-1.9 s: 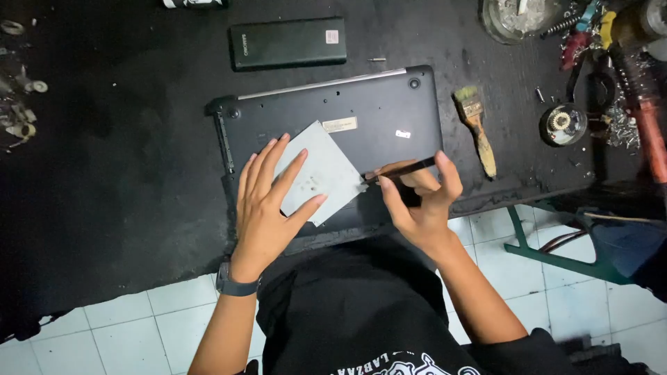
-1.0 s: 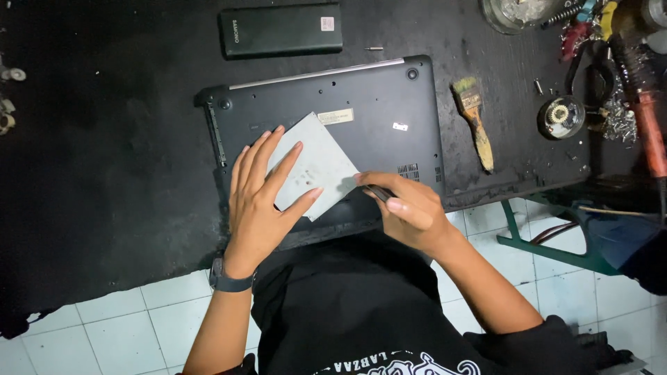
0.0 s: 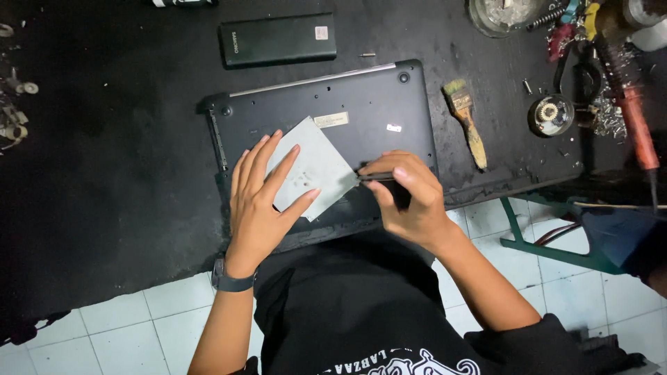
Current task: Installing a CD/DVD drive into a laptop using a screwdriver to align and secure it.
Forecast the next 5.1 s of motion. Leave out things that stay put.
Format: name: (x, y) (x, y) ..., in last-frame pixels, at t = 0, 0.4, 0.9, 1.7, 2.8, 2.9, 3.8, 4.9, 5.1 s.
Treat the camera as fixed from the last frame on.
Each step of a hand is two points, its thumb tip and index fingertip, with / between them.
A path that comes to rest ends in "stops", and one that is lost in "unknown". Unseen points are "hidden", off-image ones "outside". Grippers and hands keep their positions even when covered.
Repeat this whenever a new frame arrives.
black precision screwdriver: (379, 177) (380, 182) (383, 185) (446, 195) (467, 164) (467, 162) (412, 172) (323, 93) (311, 102)
slim CD/DVD drive: (307, 169) (307, 170) (307, 168) (315, 173) (315, 173) (324, 176) (269, 172) (278, 179) (279, 176)
silver metal drive cover: (308, 169) (308, 169) (308, 168) (317, 173) (317, 173) (327, 176) (270, 172) (279, 179) (281, 176)
left hand: (318, 190)/(299, 148) (319, 191)/(298, 147) (319, 190)/(299, 147) (355, 217)/(349, 196) (359, 127)/(363, 128) (338, 154)/(353, 139) (291, 191)/(290, 159) (293, 194)/(284, 151) (298, 190)/(283, 151)
right hand: (368, 180)/(389, 167) (372, 186)/(390, 179) (364, 190)/(401, 185) (405, 199)/(519, 178) (434, 168)/(531, 151) (436, 164)/(532, 148) (385, 176)/(469, 155) (305, 108)/(342, 62) (296, 119)/(328, 68)

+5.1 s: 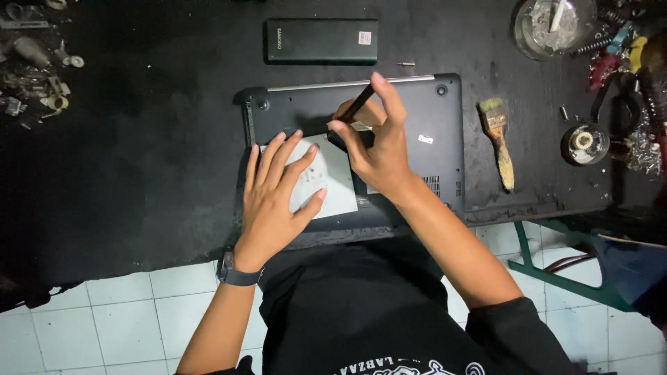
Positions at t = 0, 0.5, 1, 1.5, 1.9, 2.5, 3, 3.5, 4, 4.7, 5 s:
black precision screwdriver: (354, 106) (351, 107) (330, 128) (327, 132) (332, 136) (335, 135) (340, 126) (343, 123) (346, 120) (405, 103) (455, 126)
slim CD/DVD drive: (308, 175) (310, 175) (312, 176) (310, 180) (309, 180) (308, 181) (311, 178) (309, 180) (308, 182) (314, 189) (319, 188)
silver metal drive cover: (311, 175) (311, 175) (313, 177) (311, 180) (310, 180) (309, 181) (312, 178) (310, 180) (310, 182) (314, 189) (319, 188)
left hand: (326, 191)/(317, 151) (326, 189)/(317, 151) (327, 189)/(319, 152) (327, 189)/(319, 151) (327, 191)/(319, 155) (326, 188)/(318, 153) (327, 186)/(319, 150) (327, 187)/(318, 150) (326, 188)/(318, 150) (334, 173)/(325, 144) (377, 161)/(383, 159)
right hand: (335, 121)/(378, 75) (329, 123)/(369, 78) (325, 132)/(327, 109) (326, 137)/(321, 126) (324, 140)/(333, 111) (330, 140)/(345, 115) (336, 135)/(348, 103) (331, 134)/(353, 99) (332, 135)/(358, 96) (377, 119)/(473, 64) (422, 138)/(540, 95)

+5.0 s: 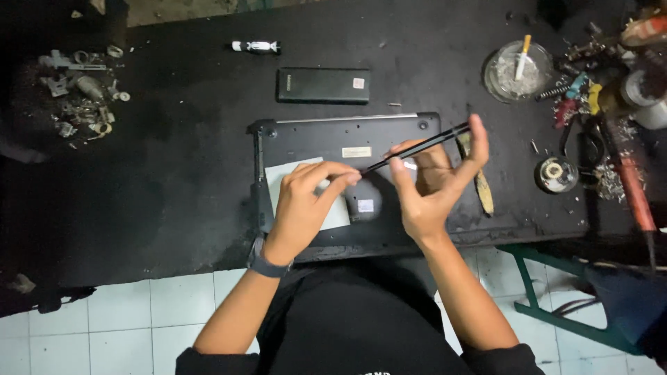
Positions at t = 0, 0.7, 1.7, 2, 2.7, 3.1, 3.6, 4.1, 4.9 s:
black precision screwdriver: (419, 147) (452, 230) (383, 211) (385, 216) (380, 193) (393, 187) (399, 191) (394, 201) (383, 196)
slim CD/DVD drive: (306, 196) (315, 195) (332, 230) (333, 243) (352, 254) (345, 247) (344, 245) (338, 231) (338, 222)
silver metal drive cover: (306, 196) (317, 196) (333, 229) (334, 241) (352, 251) (345, 243) (345, 240) (338, 228) (339, 216)
left hand: (356, 175)/(361, 174) (326, 175)/(315, 140) (323, 223)/(306, 202) (263, 226)/(340, 197) (312, 221)/(352, 216) (285, 220)/(350, 202) (293, 217)/(347, 201) (272, 227)/(312, 203) (288, 209)/(325, 172)
right hand: (394, 158)/(481, 122) (447, 234)/(502, 197) (365, 228)/(376, 244) (365, 239)/(374, 249) (353, 241)/(360, 215) (361, 235)/(369, 201) (365, 227)/(372, 199) (377, 225)/(372, 218) (374, 217)/(375, 231)

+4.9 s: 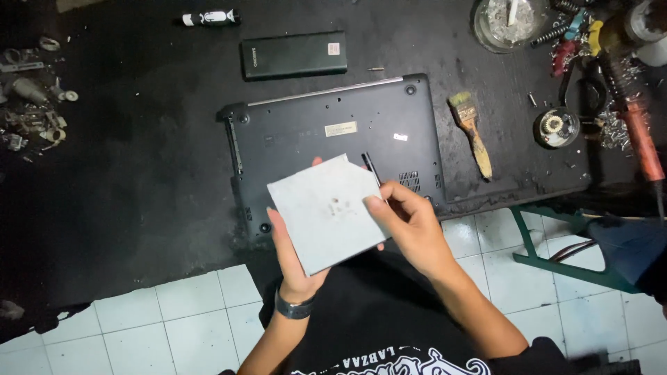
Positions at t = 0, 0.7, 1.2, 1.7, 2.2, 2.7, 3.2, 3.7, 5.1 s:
black precision screwdriver: (375, 177) (359, 183) (413, 168) (562, 113) (506, 99) (443, 84) (424, 67) (462, 141) (469, 219)
slim CD/DVD drive: (329, 214) (313, 205) (303, 208) (288, 200) (300, 181) (302, 180) (303, 179) (306, 174) (306, 174)
silver metal drive cover: (329, 214) (319, 203) (357, 175) (506, 107) (485, 109) stops
left hand: (273, 207)/(309, 161) (282, 224)/(291, 163) (262, 218)/(271, 162) (238, 201)/(245, 190) (288, 184)/(263, 152) (293, 182)/(259, 147) (293, 179)/(261, 148) (344, 210)/(345, 190) (361, 214)/(365, 216)
right hand: (369, 201)/(371, 216) (321, 254)/(332, 193) (397, 192)/(392, 191) (543, 135)/(534, 147) (533, 131)/(534, 118) (423, 96)/(488, 47) (403, 83)/(450, 41) (436, 145)/(535, 112) (423, 220)/(428, 206)

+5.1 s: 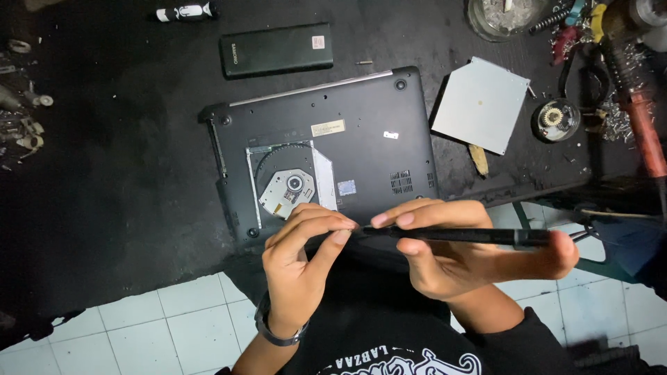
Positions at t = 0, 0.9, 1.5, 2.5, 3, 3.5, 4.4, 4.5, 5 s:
black precision screwdriver: (459, 235) hidden (257, 142) (232, 160) (260, 165) (239, 159) (239, 162) (239, 164) (248, 163)
slim CD/DVD drive: (291, 183) (289, 184) (282, 172) (287, 173) stops
left hand: (345, 227)/(349, 229) (265, 186)/(262, 165) (304, 190)/(279, 150) (309, 186)/(285, 149) stops
right hand: (408, 237)/(415, 220) (366, 167)/(433, 143) (333, 152)/(372, 120) (302, 164)/(302, 161) (310, 171)/(315, 159) (299, 164)/(296, 158) (301, 168)/(288, 142) (308, 160)/(295, 148) (311, 158)/(291, 150)

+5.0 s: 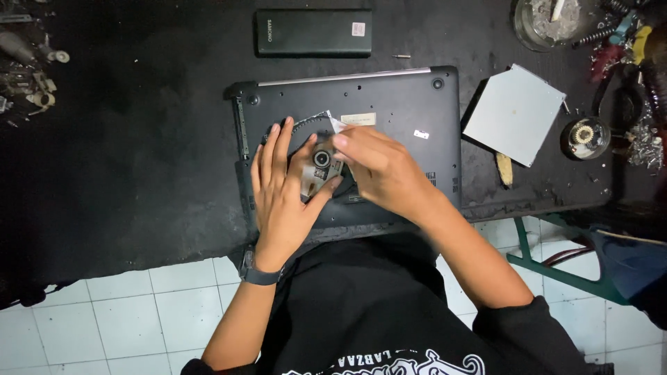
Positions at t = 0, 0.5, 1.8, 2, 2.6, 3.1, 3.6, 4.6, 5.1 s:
black precision screwdriver: (336, 149) (341, 149) (503, 158) stops
slim CD/DVD drive: (317, 161) (318, 161) (323, 161) (326, 159) (319, 164) (343, 182) (345, 180) (365, 189) (366, 188)
silver metal drive cover: (514, 114) (514, 114) (514, 114) (514, 114) (516, 108) (550, 99) (443, 191) (367, 191) (369, 189)
left hand: (337, 178)/(318, 136) (338, 176)/(319, 138) (310, 176)/(268, 118) (313, 171)/(283, 131) (306, 179)/(265, 136) (331, 203)/(292, 164) (323, 203)/(309, 177) (329, 209)/(332, 170) (327, 205)/(330, 164)
right hand: (343, 149)/(335, 138) (338, 156)/(340, 134) (471, 182)/(486, 152) (472, 176)/(486, 152) (501, 147)/(515, 133) (604, 120)/(594, 119) (468, 206)/(474, 193) (411, 197)/(408, 195) (410, 195)/(405, 191)

